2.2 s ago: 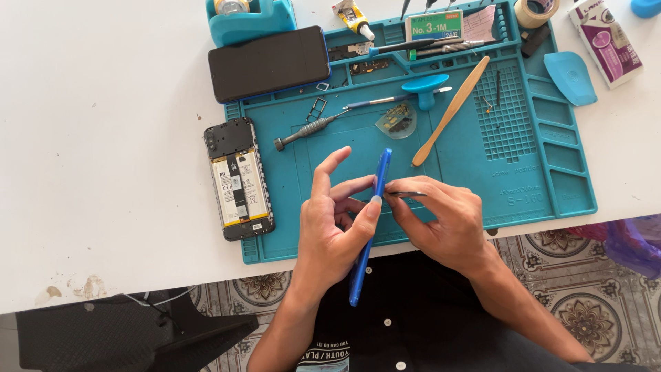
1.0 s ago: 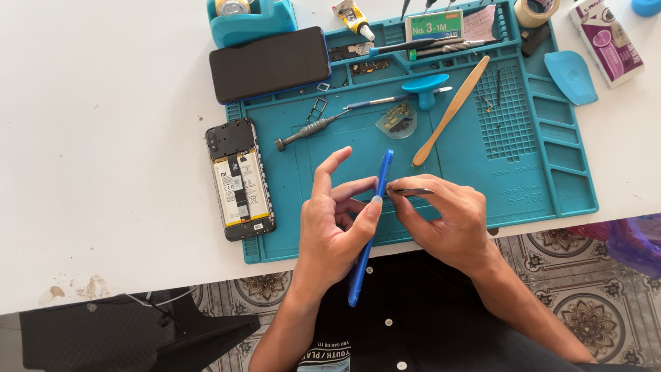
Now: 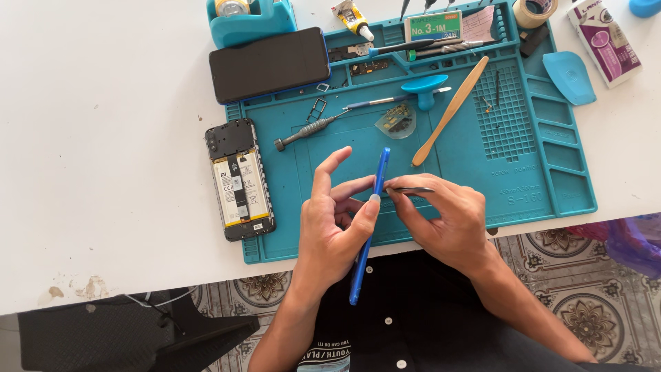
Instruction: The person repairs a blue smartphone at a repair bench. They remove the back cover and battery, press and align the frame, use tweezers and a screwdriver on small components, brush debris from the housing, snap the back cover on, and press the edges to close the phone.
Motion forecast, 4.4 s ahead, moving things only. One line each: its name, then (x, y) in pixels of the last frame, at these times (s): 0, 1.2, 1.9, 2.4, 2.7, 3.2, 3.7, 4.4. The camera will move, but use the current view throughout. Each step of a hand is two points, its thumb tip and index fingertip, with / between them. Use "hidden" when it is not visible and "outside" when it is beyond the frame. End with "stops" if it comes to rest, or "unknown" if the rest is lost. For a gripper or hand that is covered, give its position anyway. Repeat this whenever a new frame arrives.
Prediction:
blue phone back cover: (370, 227) (367, 228) (364, 234) (360, 234) (357, 234) (350, 233) (346, 233) (366, 229)
metal tweezers: (410, 190) (406, 183) (415, 174) (426, 178) (422, 181) (427, 182) (435, 179) (413, 193)
left hand: (375, 202)/(345, 150) (371, 201)/(345, 151) (368, 205)/(351, 155) (362, 201)/(348, 153) (359, 201)/(350, 154) (348, 198)/(351, 156) (345, 194)/(352, 155) (364, 208)/(334, 153)
right hand: (395, 193)/(396, 181) (396, 189)/(393, 182) (399, 189)/(397, 184) (397, 195)/(401, 191) (396, 198)/(399, 195) (396, 196)/(399, 195) (403, 194)/(406, 191) (395, 192)/(401, 184)

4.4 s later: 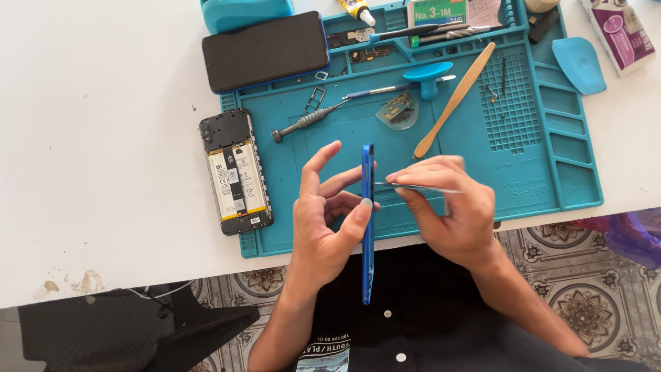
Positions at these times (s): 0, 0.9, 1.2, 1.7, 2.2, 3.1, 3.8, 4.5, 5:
blue phone back cover: (368, 224) (353, 208) (352, 208) (353, 208) (353, 211) (354, 211) (355, 212) (355, 211) (353, 205)
metal tweezers: (416, 187) (386, 209) (383, 206) (381, 208) (377, 212) (378, 212) (382, 212) (376, 208) (468, 151)
left hand: (367, 203)/(335, 146) (345, 215)/(327, 153) (344, 215)/(327, 157) (345, 210)/(331, 153) stops
right hand: (398, 186)/(405, 178) (368, 196)/(381, 194) (366, 193)/(378, 195) (362, 202)/(375, 204) (361, 210)/(376, 209) (364, 212)/(380, 211) (365, 215)/(381, 213) (362, 204)/(378, 207) (437, 139)/(446, 116)

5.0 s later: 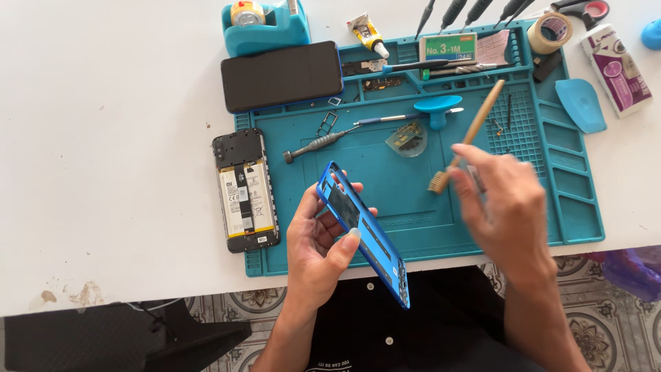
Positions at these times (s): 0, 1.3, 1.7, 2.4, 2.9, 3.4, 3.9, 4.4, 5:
blue phone back cover: (364, 234) (362, 232) (365, 231) (362, 174) (459, 149) (467, 179) (457, 190) (420, 203) (397, 206)
smartphone body with black screen and battery: (246, 190) (246, 190) (246, 190) (246, 190) (262, 187) (360, 205) (423, 209) (407, 209) (357, 155)
metal tweezers: (477, 184) (498, 142) stops
wooden brush: (471, 134) (493, 130) stops
left hand: (355, 235)/(344, 182) (355, 235)/(341, 180) (358, 230)/(344, 176) (303, 188)/(217, 164) (285, 185)/(246, 177) (334, 187)/(346, 155) (395, 175)/(403, 172) (381, 182)/(378, 141) (387, 217)/(387, 150)
right hand: (448, 171)/(457, 150) (393, 212)/(359, 201) (395, 214)/(361, 196) (376, 236)/(382, 161) (455, 194)/(440, 166) (503, 212)/(465, 162) (473, 193)/(461, 190) (435, 204)/(421, 178) (418, 215)/(415, 177)

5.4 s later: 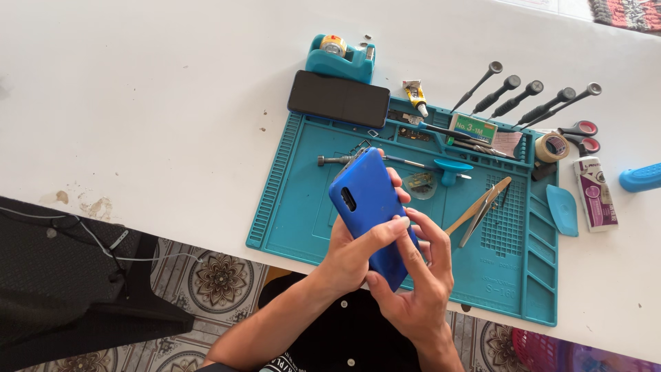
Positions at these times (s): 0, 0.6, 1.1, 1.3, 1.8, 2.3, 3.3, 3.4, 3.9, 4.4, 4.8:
blue phone back cover: (375, 217) (371, 208) (410, 208) (406, 223) (415, 227) (427, 162) (400, 208) (392, 210) (404, 199) (358, 197) (409, 178)
smartphone body with black screen and battery: (351, 163) hidden hidden hidden hidden (421, 197) (398, 230) (388, 230) hidden hidden hidden
left hand: (398, 226)/(383, 161) (389, 210)/(379, 166) (366, 212)/(368, 147) (371, 216)/(378, 192) (371, 203)/(372, 187) (360, 205)/(367, 167) (345, 208)/(369, 199) (340, 202)/(362, 194) (367, 189)/(360, 146) (362, 232)/(383, 154) (396, 185)/(405, 158)
right hand: (367, 264)/(396, 220) (369, 255)/(388, 210) (431, 238)/(440, 219) (430, 249)/(436, 229) (440, 251)/(446, 232) (472, 237)/(474, 201) (454, 235)/(443, 228) (440, 242)/(434, 234) (447, 234)/(450, 220) (413, 218)/(388, 224) (438, 232)/(434, 221)

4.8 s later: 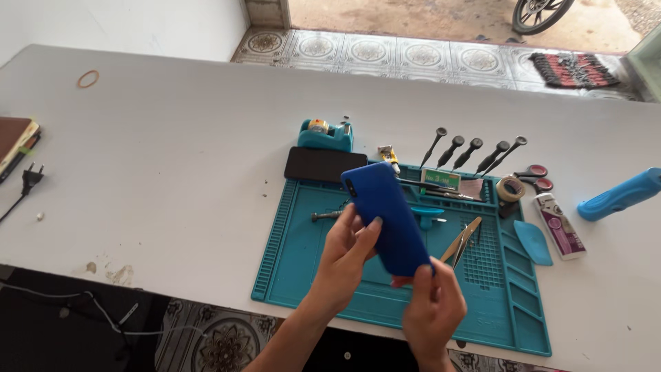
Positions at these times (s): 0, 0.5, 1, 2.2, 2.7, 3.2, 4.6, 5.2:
blue phone back cover: (386, 219) (351, 225) (354, 197) (376, 195) (362, 194) (345, 192) hidden hidden
smartphone body with black screen and battery: hidden (363, 218) (368, 240) (373, 245) (356, 199) hidden (348, 200) (384, 173)
left hand: (374, 224)/(381, 202) (372, 232)/(378, 206) (358, 248)/(369, 259) (360, 275)/(355, 271) (356, 186)/(390, 179) (305, 156)/(346, 183) (364, 189)/(368, 174) (357, 175)/(372, 195)
right hand: (420, 265)/(416, 256) (379, 275)/(388, 253) (353, 281)/(386, 233) (393, 267)/(391, 275) (384, 208)/(375, 209) (364, 235)/(370, 206) (372, 212)/(379, 234) (404, 190)/(399, 213)

